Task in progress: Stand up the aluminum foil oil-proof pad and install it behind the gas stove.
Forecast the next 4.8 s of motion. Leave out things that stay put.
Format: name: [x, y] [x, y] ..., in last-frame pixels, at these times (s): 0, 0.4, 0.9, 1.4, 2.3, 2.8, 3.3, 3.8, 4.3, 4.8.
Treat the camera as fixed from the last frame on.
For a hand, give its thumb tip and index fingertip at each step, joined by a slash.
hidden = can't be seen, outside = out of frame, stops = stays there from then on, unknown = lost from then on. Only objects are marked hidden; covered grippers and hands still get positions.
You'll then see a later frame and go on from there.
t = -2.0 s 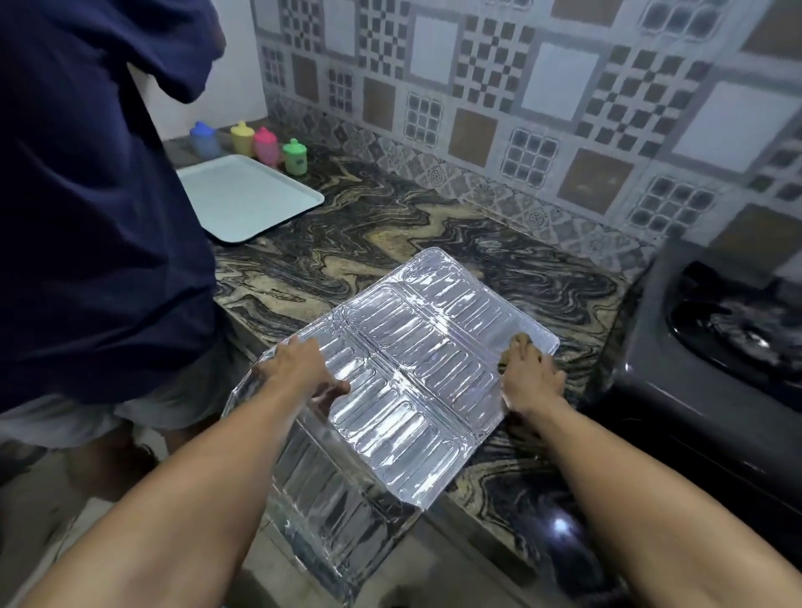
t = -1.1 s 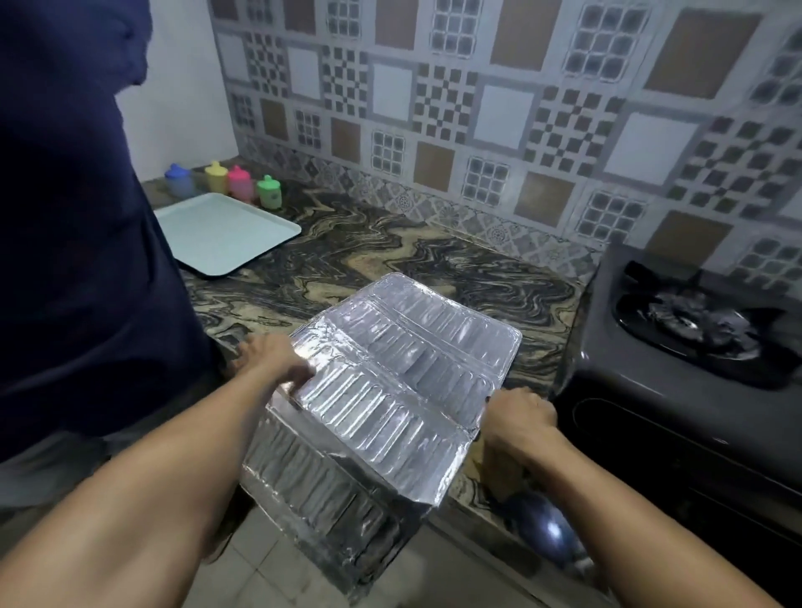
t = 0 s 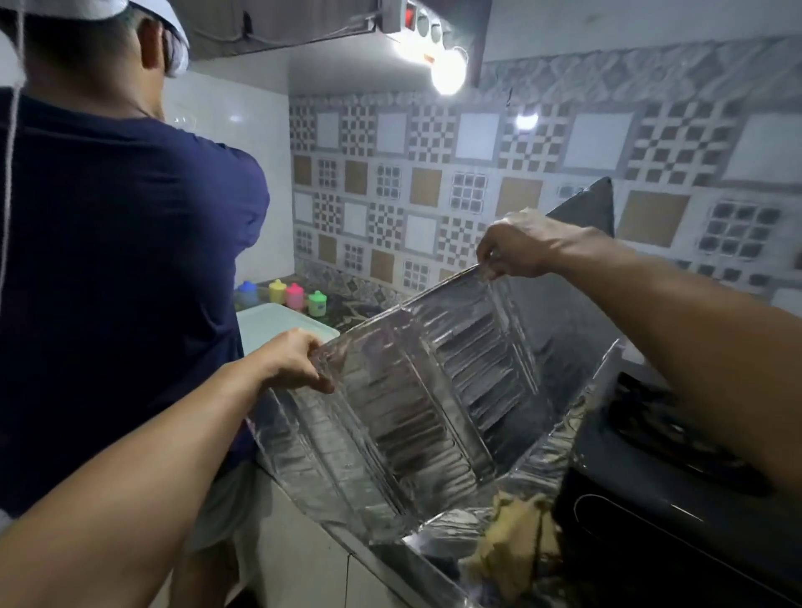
aluminum foil oil-proof pad: [426, 401] [516, 339] [688, 256] [781, 260] [763, 330] [735, 339] stops
left hand: [330, 390]/[323, 376] [405, 316]/[381, 309] [550, 246]/[536, 251] [640, 252]/[632, 258] [632, 287]/[626, 294] [653, 307]/[638, 311] [629, 294]/[629, 302] [627, 292]/[631, 301] [626, 311]/[611, 309] [641, 319]/[624, 322]
right hand: [488, 276]/[485, 274] [630, 203]/[608, 214] outside outside outside outside [799, 334]/[796, 335] [787, 330]/[792, 334] outside outside

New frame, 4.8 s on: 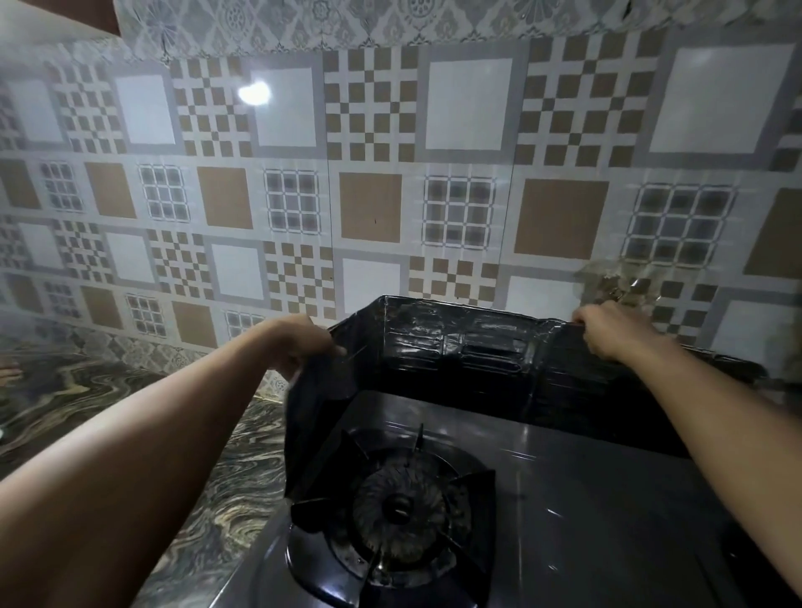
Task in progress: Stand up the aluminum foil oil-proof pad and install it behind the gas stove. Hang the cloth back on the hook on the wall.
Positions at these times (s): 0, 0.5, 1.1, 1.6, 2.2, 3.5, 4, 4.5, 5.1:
aluminum foil oil-proof pad: [454, 357] [448, 358] [449, 361] [448, 363] [410, 373] stops
left hand: [342, 356]/[326, 362] [306, 375]/[312, 380] [323, 362]/[302, 374] [286, 368]/[251, 365] [179, 423]/[165, 429] outside outside outside outside
right hand: [599, 336]/[578, 326] [592, 331]/[579, 328] [579, 334]/[561, 314] [543, 338]/[534, 306] [359, 423]/[360, 379] outside outside outside outside

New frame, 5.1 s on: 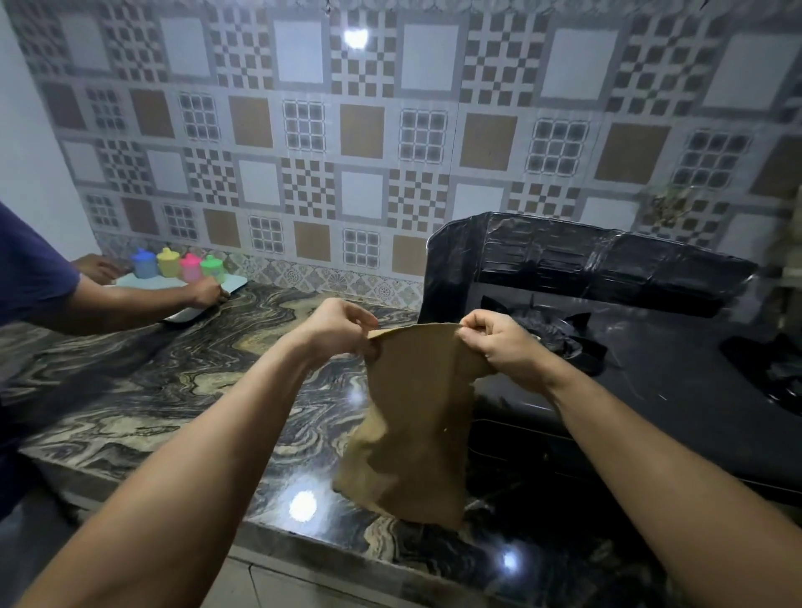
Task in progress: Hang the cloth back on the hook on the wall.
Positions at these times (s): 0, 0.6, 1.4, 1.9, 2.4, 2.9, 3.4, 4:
tan cloth: [414, 424] [402, 380] [513, 318] [625, 275] [715, 260] [675, 263] [665, 246] [663, 255]
left hand: [368, 354]/[377, 333] [411, 309]/[412, 283] [487, 345]/[483, 345] [568, 233]/[586, 224] [645, 222]/[655, 221] [642, 233]/[648, 232] [639, 229]/[644, 222] [648, 265]/[638, 260]
right hand: [458, 333]/[458, 340] [419, 339]/[416, 339] [557, 252]/[548, 246] [715, 238]/[691, 236] [738, 228]/[740, 226] [721, 239]/[687, 234] [699, 230]/[676, 209] [684, 253]/[677, 239]

